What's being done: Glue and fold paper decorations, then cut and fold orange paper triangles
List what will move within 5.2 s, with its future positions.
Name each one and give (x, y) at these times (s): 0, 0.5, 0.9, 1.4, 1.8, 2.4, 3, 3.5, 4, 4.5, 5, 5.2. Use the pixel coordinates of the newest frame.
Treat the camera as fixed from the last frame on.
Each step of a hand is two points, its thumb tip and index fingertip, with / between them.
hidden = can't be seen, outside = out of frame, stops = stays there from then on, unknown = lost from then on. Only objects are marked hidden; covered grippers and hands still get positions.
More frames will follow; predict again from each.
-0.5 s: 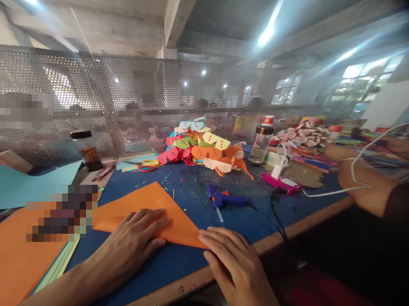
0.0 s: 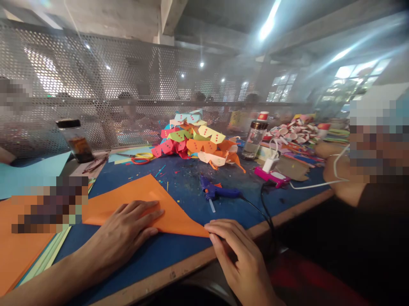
right hand: (217, 234)/(207, 232) (218, 237)/(210, 235) (219, 237)/(211, 236) (221, 240)/(212, 239) (222, 242)/(212, 242) (221, 246)/(211, 243) (222, 247)/(211, 244) (225, 247)/(213, 238) (220, 249)/(206, 241) stops

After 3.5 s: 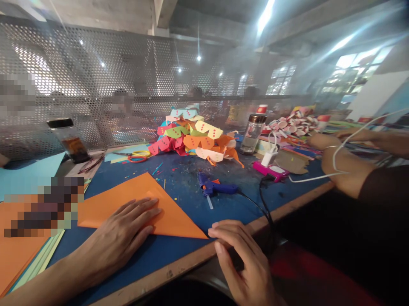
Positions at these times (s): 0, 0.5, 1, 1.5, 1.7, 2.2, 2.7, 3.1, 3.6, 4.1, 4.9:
right hand: (222, 243)/(209, 235) (218, 246)/(203, 239) (217, 244)/(203, 239) (217, 244)/(202, 238) (218, 245)/(203, 240) (221, 247)/(203, 240) (221, 246)/(202, 239) (221, 246)/(202, 241) (222, 246)/(202, 241) (179, 242)/(161, 239) (174, 237)/(167, 241)

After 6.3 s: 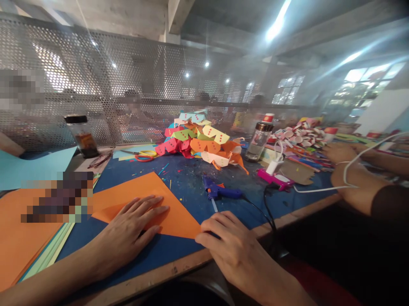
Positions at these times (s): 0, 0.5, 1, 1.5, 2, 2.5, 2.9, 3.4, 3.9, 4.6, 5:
left hand: (158, 225)/(168, 209) (157, 224)/(168, 209) (164, 226)/(169, 207) (153, 224)/(166, 204) (144, 223)/(155, 197) (134, 220)/(142, 193) (121, 219)/(129, 193) (109, 217)/(118, 193) (102, 215)/(109, 191) unknown
right hand: (207, 237)/(199, 245) (228, 235)/(223, 252) (193, 231)/(185, 239) stops

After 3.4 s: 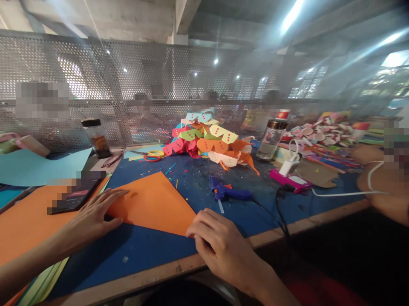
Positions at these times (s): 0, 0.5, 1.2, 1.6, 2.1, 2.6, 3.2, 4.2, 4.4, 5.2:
left hand: (119, 214)/(128, 191) (113, 212)/(119, 189) unknown
right hand: (199, 232)/(192, 241) (199, 232)/(191, 241) (200, 231)/(192, 241) (200, 231)/(192, 241) (200, 231)/(192, 241) (200, 231)/(192, 241) (199, 232)/(191, 241) (160, 230)/(150, 230) (165, 230)/(159, 234) (189, 234)/(182, 241)

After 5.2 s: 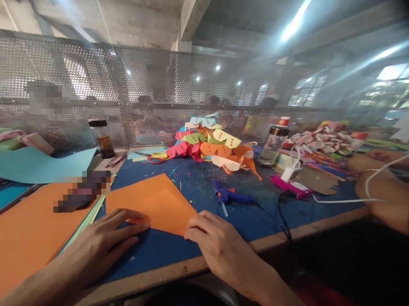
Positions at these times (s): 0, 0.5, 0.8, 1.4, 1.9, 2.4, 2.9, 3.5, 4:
left hand: (137, 237)/(150, 227) (134, 236)/(146, 225) (133, 235)/(146, 222) (125, 224)/(131, 220) (115, 217)/(119, 219) (120, 218)/(125, 215) (124, 222)/(129, 217) (128, 223)/(133, 217) (125, 221)/(132, 217)
right hand: (194, 236)/(187, 243) (214, 240)/(200, 246) (220, 239)/(204, 244) (232, 244)/(219, 249) (230, 243)/(216, 242) (210, 247)/(201, 233) (210, 246)/(202, 245) (217, 232)/(205, 236) (214, 230)/(202, 229)

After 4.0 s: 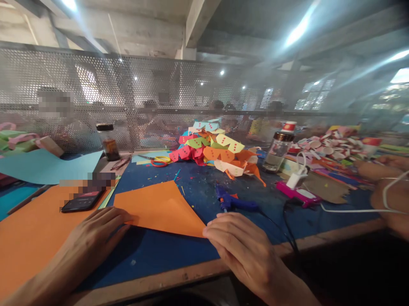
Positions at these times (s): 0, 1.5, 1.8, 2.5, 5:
orange paper sheet: (162, 210) (157, 195) (161, 213) (154, 226) (158, 202)
left hand: (128, 224)/(134, 221) (126, 174)/(127, 173) (136, 193)/(130, 191) (139, 208)/(136, 210) (131, 209)/(132, 189)
right hand: (215, 236)/(203, 235) (192, 167)/(192, 177) (193, 174)/(189, 174) (188, 244)/(173, 221) (183, 205)/(193, 209)

